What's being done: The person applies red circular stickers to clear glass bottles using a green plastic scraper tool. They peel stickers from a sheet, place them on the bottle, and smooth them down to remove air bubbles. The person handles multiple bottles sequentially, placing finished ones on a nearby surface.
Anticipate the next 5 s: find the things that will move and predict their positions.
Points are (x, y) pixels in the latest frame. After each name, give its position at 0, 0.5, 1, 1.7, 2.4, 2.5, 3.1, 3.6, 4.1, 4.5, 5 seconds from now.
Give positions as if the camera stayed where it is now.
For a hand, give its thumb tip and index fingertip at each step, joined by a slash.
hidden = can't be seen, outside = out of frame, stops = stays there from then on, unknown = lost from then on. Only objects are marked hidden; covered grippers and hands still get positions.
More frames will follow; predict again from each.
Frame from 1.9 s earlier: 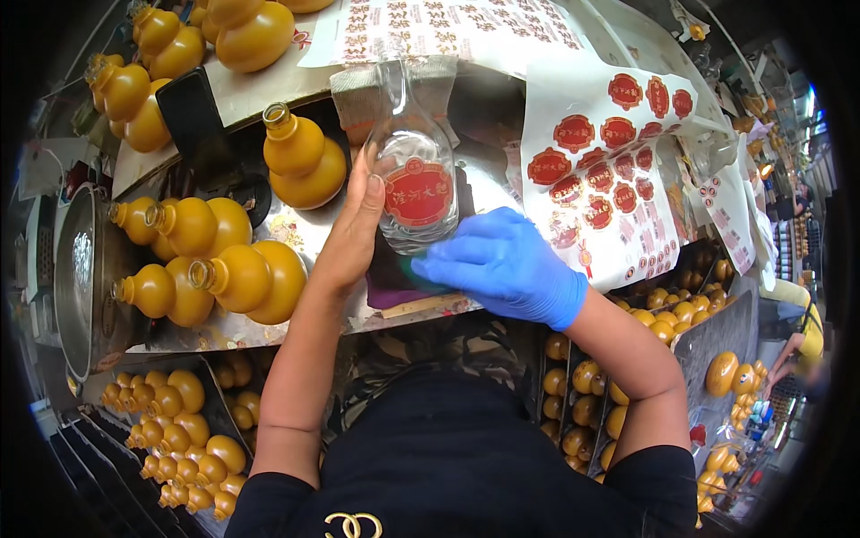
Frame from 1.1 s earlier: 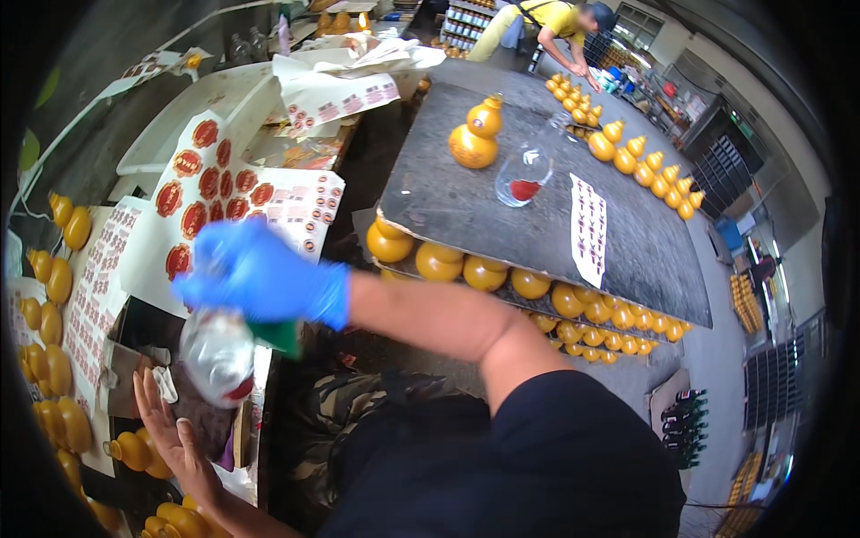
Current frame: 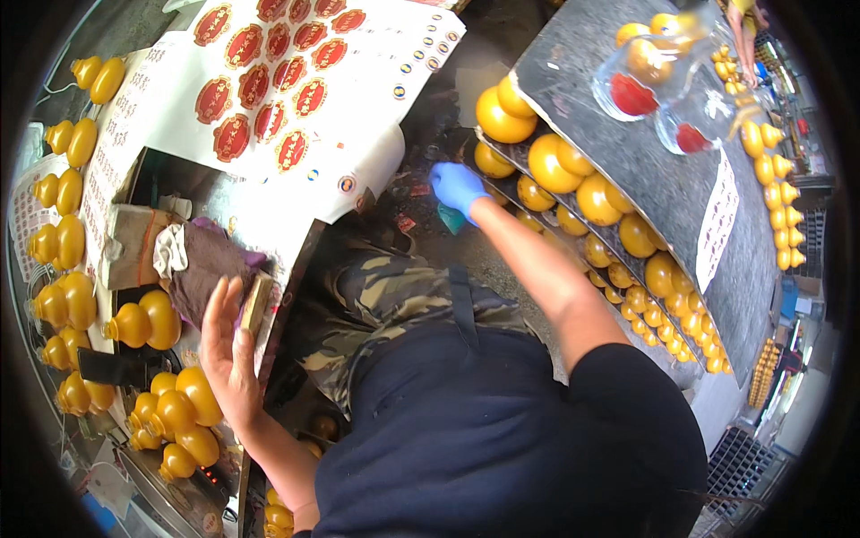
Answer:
clear glass bottle with purple paper in neck: hidden hidden hidden (409, 334) (382, 360) (368, 345) (162, 293) (161, 271) (160, 272) (160, 275) (152, 279)
green plastic scraper: (451, 217) hidden hidden (573, 314) (452, 281) (409, 243) (275, 296) (268, 296) (409, 164) (422, 170) (353, 161)
left hand: (241, 324)/(224, 281) (242, 319)/(226, 287) (236, 326)/(218, 288) (440, 301)/(417, 222) (371, 313)/(379, 285) (340, 305)/(348, 275) (233, 329)/(129, 307) (216, 285)/(137, 286) (205, 282)/(134, 291) (206, 283)/(135, 293) (246, 162)/(226, 186)
right hand: (432, 179)/(435, 180) (395, 182)/(397, 174) (402, 181)/(408, 174) (435, 289)/(414, 226) (344, 259)/(333, 245) (334, 217)/(316, 191) (199, 318)/(196, 253) (198, 282)/(185, 230) (373, 104)/(347, 89) (383, 122)/(353, 105) (304, 114)/(279, 101)

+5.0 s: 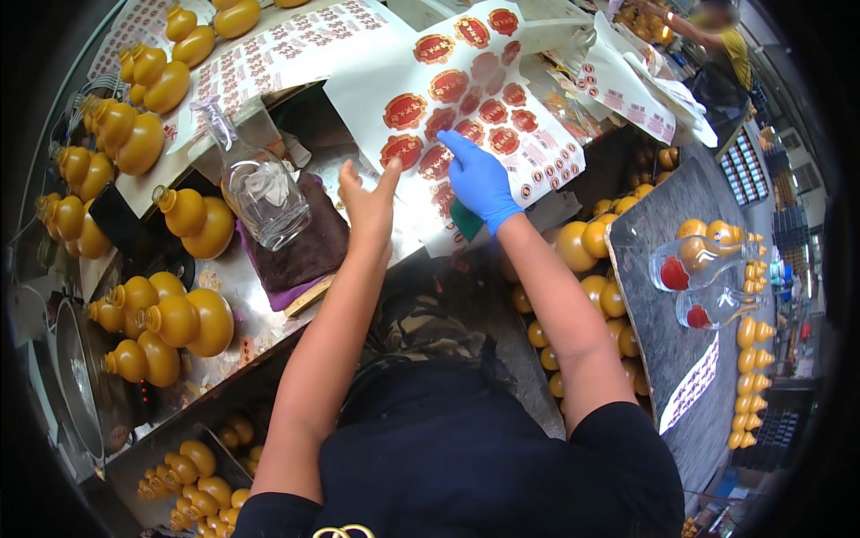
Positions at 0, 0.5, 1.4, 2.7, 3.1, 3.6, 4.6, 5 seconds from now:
green plastic scraper: (466, 219) (454, 191) (392, 262) (353, 228) (364, 220) stops
red round sticker: (400, 152) (382, 157) (273, 239) (260, 202) (264, 199) stops
white sheet of red stickers: (464, 124) (458, 122) (445, 124) stops
left hand: (393, 163)/(351, 165) (372, 160)/(348, 146) (285, 237)/(258, 200) (258, 204)/(243, 184) (245, 209)/(242, 186) (250, 210)/(241, 186) (251, 215)/(246, 189) (257, 215)/(244, 189)
right hand: (454, 160)/(441, 135) (443, 142)/(417, 111) (320, 223)/(324, 223) (283, 185)/(291, 182) (299, 176)/(300, 188) (291, 179)/(292, 188) (304, 181)/(301, 185) (298, 185)/(298, 189)

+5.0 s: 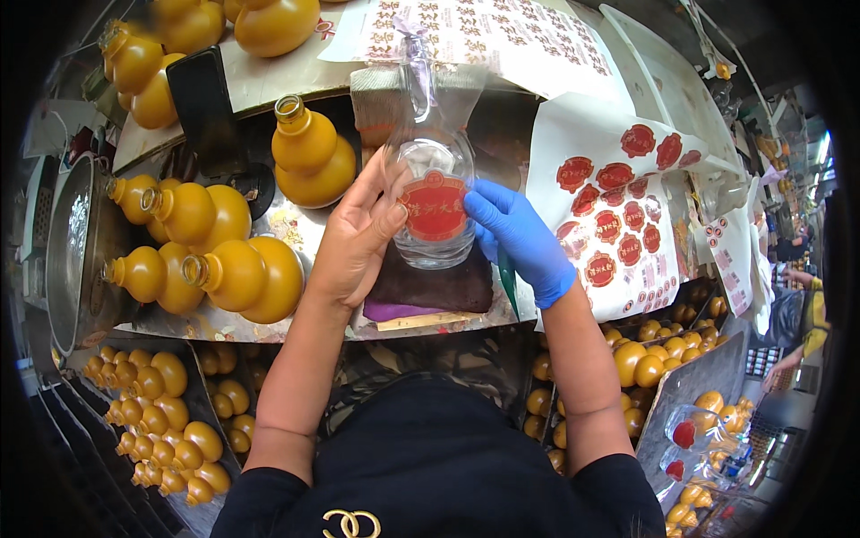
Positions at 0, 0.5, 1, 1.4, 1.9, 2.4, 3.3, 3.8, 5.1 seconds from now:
green plastic scraper: (507, 276) (507, 277) (518, 254) (477, 209) (432, 290) (474, 203) (472, 199) (500, 230) (479, 202)
left hand: (407, 208)/(387, 153) (406, 207)/(389, 152) (402, 208)/(377, 152) (437, 227)/(374, 151) (347, 205)/(350, 155) (404, 180)/(362, 134) (384, 171)/(367, 135) (417, 176)/(386, 135) (392, 177)/(389, 142)
right hand: (464, 196)/(446, 188) (464, 196)/(446, 190) (524, 166)/(477, 187) (475, 218)/(473, 184) (459, 294)/(443, 279) (472, 195)/(494, 172) (472, 191)/(495, 165) (525, 177)/(492, 185) (477, 202)/(483, 187)

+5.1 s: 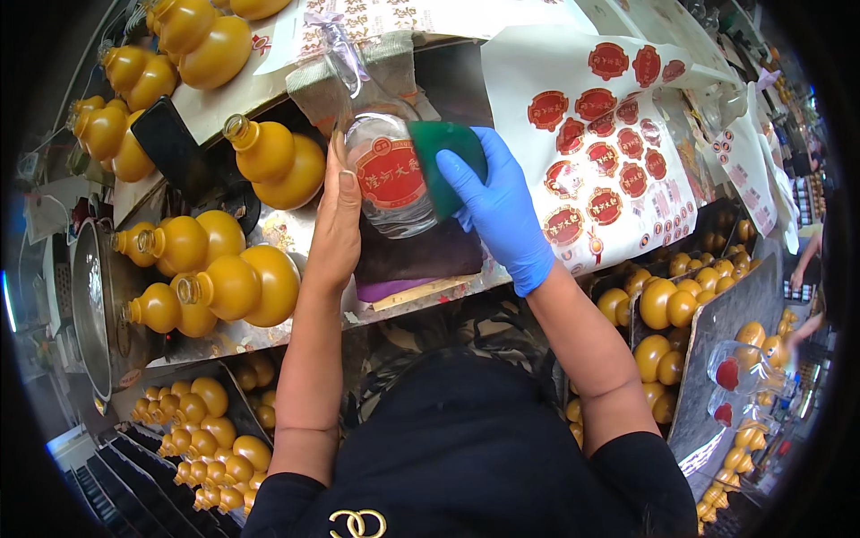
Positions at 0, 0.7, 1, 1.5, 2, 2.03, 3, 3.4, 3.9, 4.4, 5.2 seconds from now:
clear glass bottle with purple paper in neck: (387, 159) (404, 143) (409, 144) (400, 147) (391, 153) (391, 154) (383, 152) (348, 161) (544, 294) (713, 449) (714, 453)
green plastic scraper: (445, 161) (402, 217) (372, 128) (414, 93) (436, 149) (437, 150) (469, 163) (437, 217) (587, 405) (713, 478) (547, 305)
red round sticker: (392, 174) (408, 159) (418, 161) (408, 164) (396, 171) (397, 172) (391, 167) (362, 180) (633, 381) (699, 439) (704, 452)
left hand: (341, 159)/(345, 128) (357, 156)/(371, 133) (356, 151)/(371, 130) (342, 156)/(365, 135) (346, 151)/(330, 129) (346, 152)/(331, 130) (341, 161)/(332, 129) (305, 135)/(316, 107) (448, 270)/(454, 152) (524, 341)/(552, 258) (457, 326)/(445, 250)
right hand: (439, 162)/(448, 146) (445, 224)/(407, 216) (381, 135)/(360, 115) (423, 141)/(399, 125) (431, 143)/(445, 105) (433, 145)/(447, 107) (459, 168)/(469, 142) (446, 162)/(432, 178) (640, 346)/(632, 319) (752, 458)/(749, 458) (573, 270)/(572, 269)

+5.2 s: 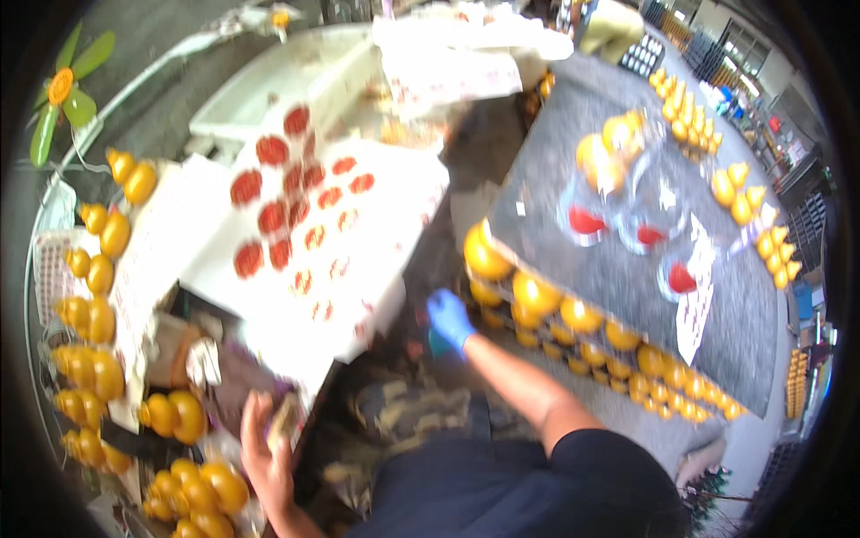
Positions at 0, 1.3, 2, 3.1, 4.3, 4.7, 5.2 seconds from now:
clear glass bottle: hidden hidden (299, 524) (166, 379) (166, 379) (166, 379) (202, 379)
green plastic scraper: (439, 340) hidden hidden (393, 324) (331, 264) (291, 367) (278, 349)
red round sticker: (246, 187) (246, 187) (246, 187) (246, 187) (178, 167) (196, 348) (212, 362)
left hand: (282, 436)/(253, 398) (239, 387)/(233, 369) (416, 476)/(332, 398) (274, 382)/(255, 353) (176, 156)/(189, 152) (201, 355)/(204, 329) (259, 393)/(186, 387)
right hand: (428, 300)/(431, 297) (428, 297)/(431, 290) (365, 471)/(346, 443) (350, 275)/(339, 264) (290, 229)/(289, 205) (218, 324)/(223, 322) (220, 344)/(225, 337)

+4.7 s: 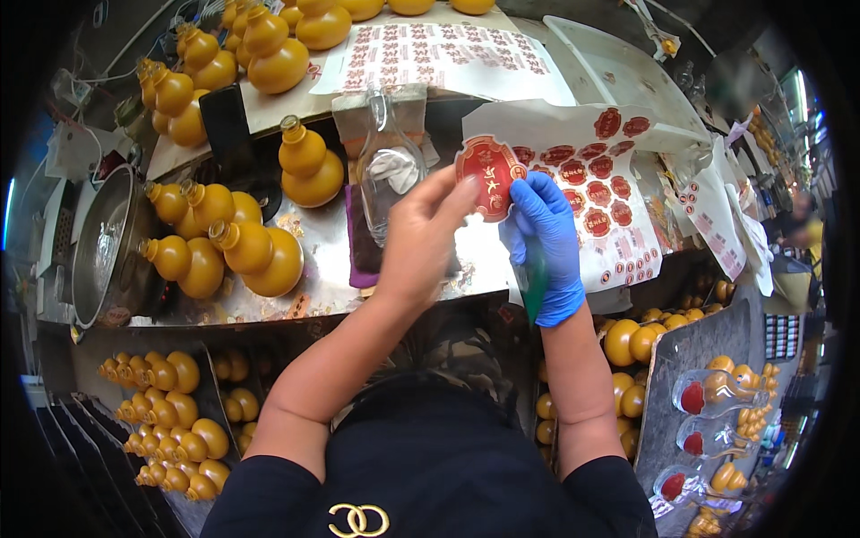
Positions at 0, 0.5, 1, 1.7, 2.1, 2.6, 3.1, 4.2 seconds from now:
green plastic scraper: (532, 280) (534, 257) (545, 285) (470, 226) (466, 243) (468, 257) (469, 259) (484, 257)
red round sticker: (489, 178) (467, 196) (478, 235) (391, 189) (397, 168) (396, 196) (398, 198) (415, 199)
left hand: (474, 182)/(482, 166) (411, 242)/(368, 168) (390, 239)/(350, 165) (378, 206)/(354, 161) (376, 171)/(375, 155) (376, 188)/(370, 166) (370, 194)/(368, 171) (375, 195)/(371, 174)
right hand: (515, 185)/(515, 187) (482, 192)/(487, 192) (487, 228)/(492, 225) (402, 180)/(409, 171) (414, 174)/(414, 185) (410, 196)/(411, 197) (416, 194)/(408, 199) (433, 192)/(423, 199)

